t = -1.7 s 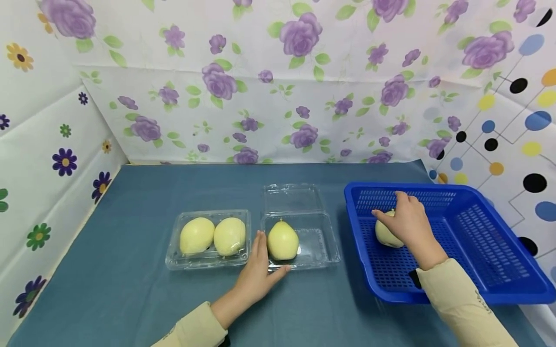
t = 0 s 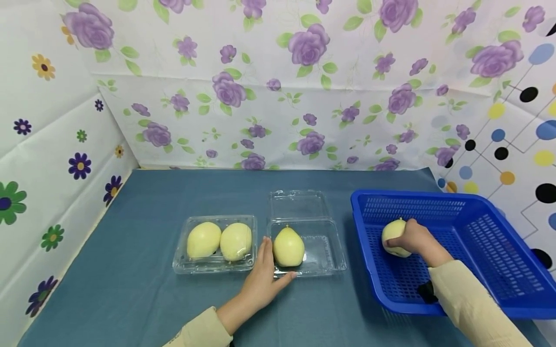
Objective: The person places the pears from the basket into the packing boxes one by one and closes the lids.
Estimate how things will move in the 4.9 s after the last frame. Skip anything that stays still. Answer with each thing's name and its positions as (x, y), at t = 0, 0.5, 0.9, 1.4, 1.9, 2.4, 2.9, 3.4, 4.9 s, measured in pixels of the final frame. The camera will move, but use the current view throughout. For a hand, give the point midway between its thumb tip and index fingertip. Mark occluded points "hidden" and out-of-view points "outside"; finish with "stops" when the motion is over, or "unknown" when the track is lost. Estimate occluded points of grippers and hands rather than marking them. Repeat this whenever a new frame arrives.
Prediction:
yellow pear: (397, 238) (396, 239) (395, 238) (396, 233) (392, 227) (384, 222) (375, 220) (352, 224) (315, 230)
right hand: (391, 232) (389, 238) (389, 239) (389, 232) (386, 227) (376, 221) (367, 218) (347, 222) (311, 230)

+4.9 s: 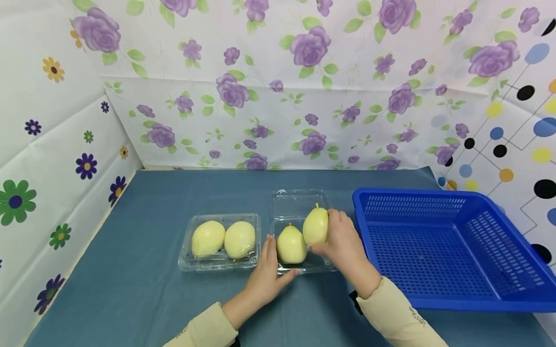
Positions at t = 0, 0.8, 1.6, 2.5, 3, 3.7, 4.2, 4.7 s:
yellow pear: (318, 227) (320, 237) (318, 241) stops
left hand: (283, 249) (283, 249) (276, 250) (275, 243) (274, 222) (269, 202) stops
right hand: (314, 228) (316, 236) (313, 242) (309, 231) (320, 204) (323, 199) (323, 200) unknown

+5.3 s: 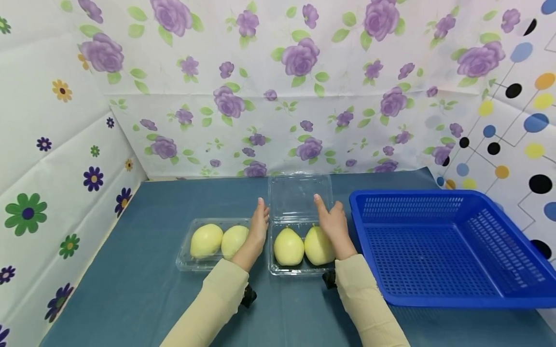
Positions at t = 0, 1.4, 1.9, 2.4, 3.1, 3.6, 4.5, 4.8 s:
clear plastic clamshell box: (301, 228) (304, 228) (304, 232) (304, 234) (305, 239) (305, 242) stops
left hand: (260, 200) (267, 195) (269, 200) (263, 203) (264, 206) (262, 213) (265, 231) (269, 245)
right hand: (324, 197) (332, 194) (335, 196) (337, 201) (344, 203) (339, 216) (341, 238) (338, 251)

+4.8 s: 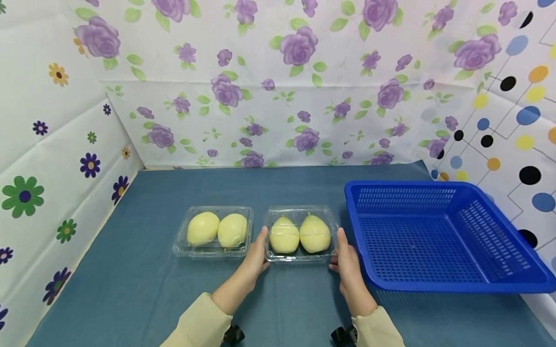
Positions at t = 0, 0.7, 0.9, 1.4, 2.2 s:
left hand: (265, 233) (269, 252) stops
right hand: (332, 239) (330, 245) (329, 247) (328, 252) (327, 252)

